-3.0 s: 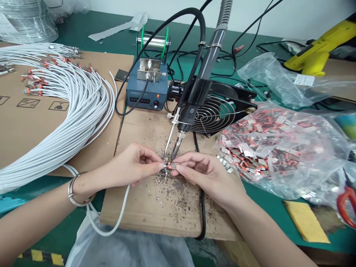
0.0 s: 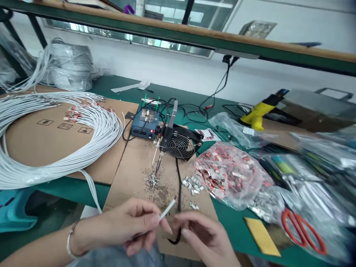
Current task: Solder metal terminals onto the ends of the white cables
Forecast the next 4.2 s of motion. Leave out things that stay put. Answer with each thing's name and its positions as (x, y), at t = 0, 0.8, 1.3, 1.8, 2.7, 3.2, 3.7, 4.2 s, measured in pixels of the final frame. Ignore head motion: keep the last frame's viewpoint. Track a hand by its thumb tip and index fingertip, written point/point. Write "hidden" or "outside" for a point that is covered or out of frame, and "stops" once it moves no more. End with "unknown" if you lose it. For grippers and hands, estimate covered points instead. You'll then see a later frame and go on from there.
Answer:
white cable: (166, 211) (156, 235) (146, 247) (142, 254) (145, 258) outside (151, 261) (141, 223)
left hand: (164, 217)/(168, 235) (158, 239)/(147, 245) (144, 251)/(145, 257) (151, 265)/outside outside (145, 264)/outside (149, 255)/outside (147, 222)/(137, 228)
right hand: (178, 226)/(172, 217) (168, 223)/(172, 239) (149, 246)/(147, 251) (144, 254)/(147, 260) (150, 254)/(150, 259) outside/(146, 265) outside/(159, 261) (207, 174)/(208, 176)

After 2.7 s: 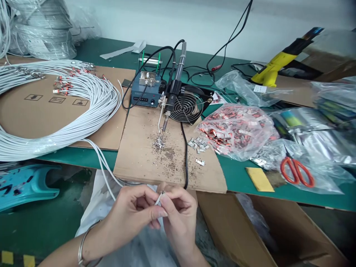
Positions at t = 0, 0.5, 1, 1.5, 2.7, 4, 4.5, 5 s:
white cable: (159, 201) (159, 208) (165, 202) (152, 177) (137, 160) (140, 156) stops
metal terminal with orange insert: hidden hidden hidden (207, 132) (165, 137) stops
left hand: (168, 215)/(162, 210) (160, 204)/(158, 220) (163, 198)/(161, 211) (158, 175)/(149, 181) (160, 139)/(160, 142) stops
right hand: (163, 198)/(164, 202) (162, 210)/(160, 205) (169, 207)/(173, 201) (213, 133)/(214, 136) (164, 136)/(163, 138) (167, 136)/(165, 135) stops

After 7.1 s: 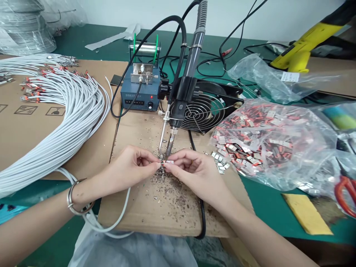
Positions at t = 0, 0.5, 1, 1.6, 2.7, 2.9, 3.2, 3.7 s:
right hand: (164, 167)/(166, 162) (171, 164)/(168, 159) stops

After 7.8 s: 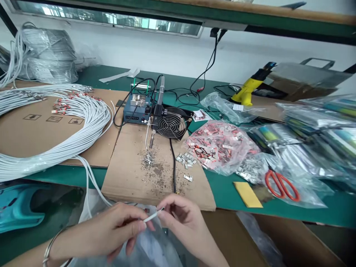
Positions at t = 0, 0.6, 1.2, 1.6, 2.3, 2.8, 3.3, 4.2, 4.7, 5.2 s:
white cable: (151, 217) (143, 219) (145, 224) (142, 220) (145, 222) (147, 228) (147, 224) (138, 190) (136, 184) (121, 176)
metal terminal with orange insert: hidden hidden hidden hidden hidden hidden hidden (200, 153) (191, 150) (176, 155)
left hand: (147, 222)/(149, 234) (144, 218)/(142, 229) (146, 231)/(143, 236) (141, 223)/(143, 229) (146, 220)/(143, 236) (151, 224)/(145, 245) (149, 224)/(146, 243) (140, 188)/(137, 192) (136, 180)/(137, 186) (146, 156)/(146, 160)
right hand: (158, 211)/(157, 213) (160, 206)/(159, 206) (146, 226)/(150, 230) (141, 219)/(144, 221) (150, 222)/(149, 215) (152, 229)/(153, 232) (150, 224)/(156, 223) (206, 156)/(203, 154) (192, 150)/(194, 152) (179, 156)/(179, 155)

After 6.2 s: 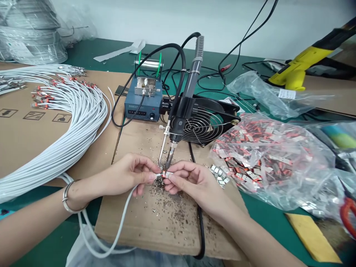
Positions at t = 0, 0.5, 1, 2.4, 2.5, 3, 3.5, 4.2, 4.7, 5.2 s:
white cable: (127, 204) (127, 205) (128, 207) (128, 210) (128, 210) (129, 208) (129, 208) (123, 211) stops
left hand: (159, 176)/(158, 176) (158, 175)/(161, 177) (160, 175)/(159, 176) (160, 174)/(160, 176) (160, 174)/(159, 175) (161, 174)/(160, 178) (161, 175)/(160, 177) (161, 176)/(162, 181) stops

